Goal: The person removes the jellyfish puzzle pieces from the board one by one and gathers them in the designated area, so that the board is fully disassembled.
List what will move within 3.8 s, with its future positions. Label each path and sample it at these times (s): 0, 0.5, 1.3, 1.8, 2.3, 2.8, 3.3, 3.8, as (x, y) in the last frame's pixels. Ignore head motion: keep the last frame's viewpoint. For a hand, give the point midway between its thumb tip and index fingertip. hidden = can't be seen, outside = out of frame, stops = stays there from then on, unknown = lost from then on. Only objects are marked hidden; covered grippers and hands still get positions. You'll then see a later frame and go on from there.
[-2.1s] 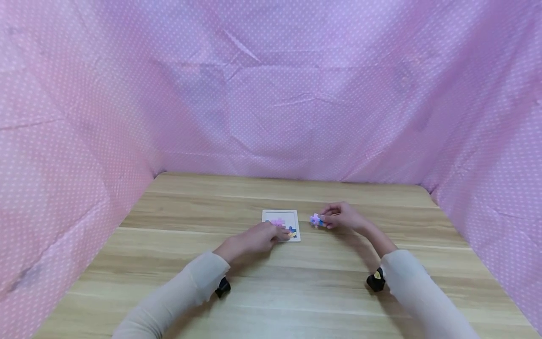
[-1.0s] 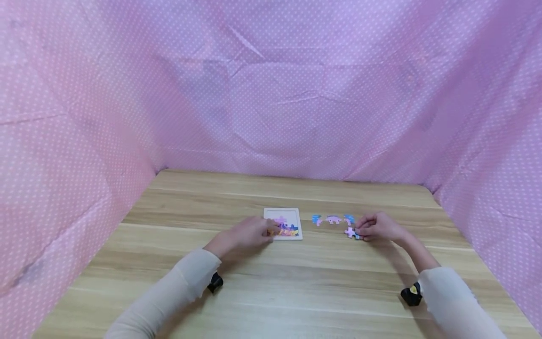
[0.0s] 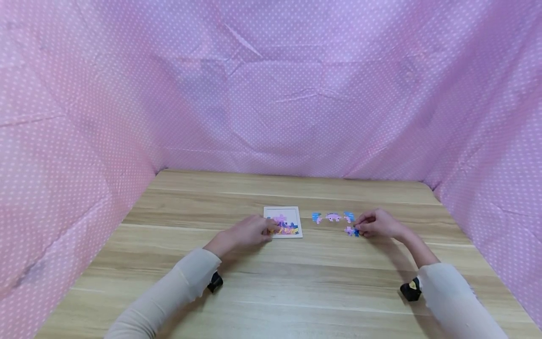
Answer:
right hand: (356, 229) (341, 221) (306, 216) (289, 215) (283, 224) stops

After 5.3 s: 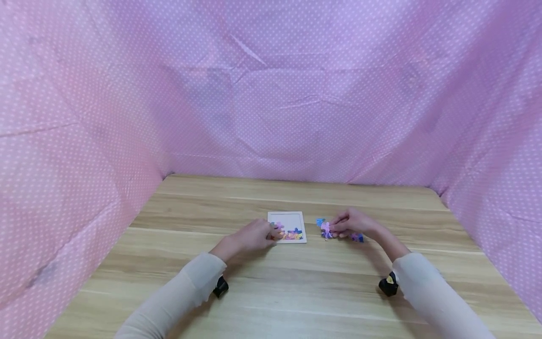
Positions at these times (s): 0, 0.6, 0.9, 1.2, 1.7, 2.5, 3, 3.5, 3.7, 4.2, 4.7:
pink and purple center puzzle piece: (326, 230) (339, 234) stops
right hand: (330, 231) (343, 235) (343, 236) (343, 236) (344, 232) (318, 223) (298, 223) (282, 225) (279, 228) stops

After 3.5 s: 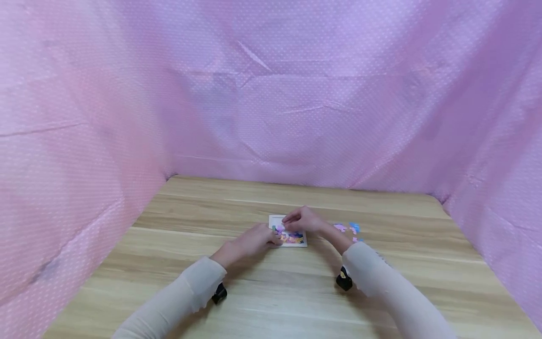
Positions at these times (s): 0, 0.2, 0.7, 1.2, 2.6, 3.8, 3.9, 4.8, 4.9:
pink and green edge puzzle piece: (278, 229) (278, 229) (278, 229) (277, 228) (289, 225) (326, 239) stops
right hand: (283, 227) (280, 230) (280, 232) (279, 230) (288, 226) (328, 238) (329, 239) (315, 232) (311, 233)

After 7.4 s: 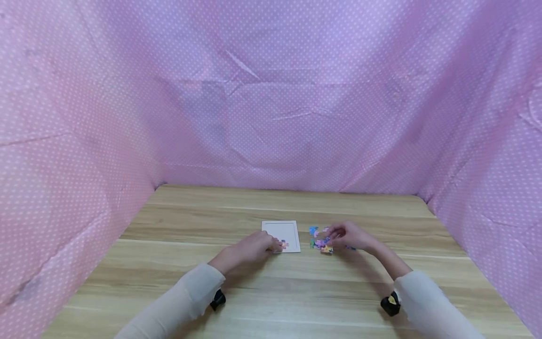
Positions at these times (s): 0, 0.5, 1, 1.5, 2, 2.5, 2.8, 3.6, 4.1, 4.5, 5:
blue and orange corner puzzle piece: (327, 247) (346, 257) (351, 262) stops
left hand: (277, 254) (278, 255) (277, 254) (275, 253) (270, 253) (268, 255) (263, 255) (271, 253) stops
right hand: (326, 243) (347, 253) (353, 260) (353, 260) (352, 256) (342, 246) (333, 244) (305, 236) (290, 235) (286, 241) (283, 247)

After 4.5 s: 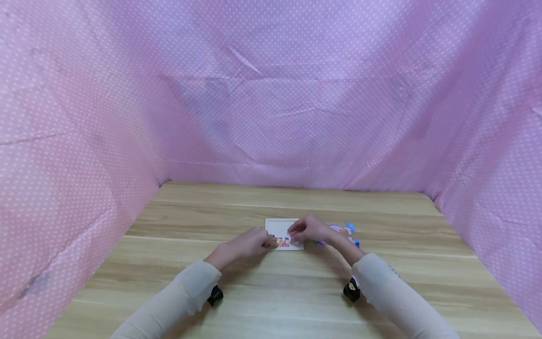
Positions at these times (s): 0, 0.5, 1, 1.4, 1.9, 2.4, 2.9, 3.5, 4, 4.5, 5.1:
pink and orange edge puzzle piece: (284, 242) (284, 242) (284, 241) (289, 240) (311, 240) (328, 247) (336, 256) (337, 257) (337, 257) (337, 257) hidden
right hand: (289, 238) (286, 245) (287, 243) (290, 238) (313, 238) (332, 246) (340, 253) (342, 257) (326, 242) (301, 233) (273, 237)

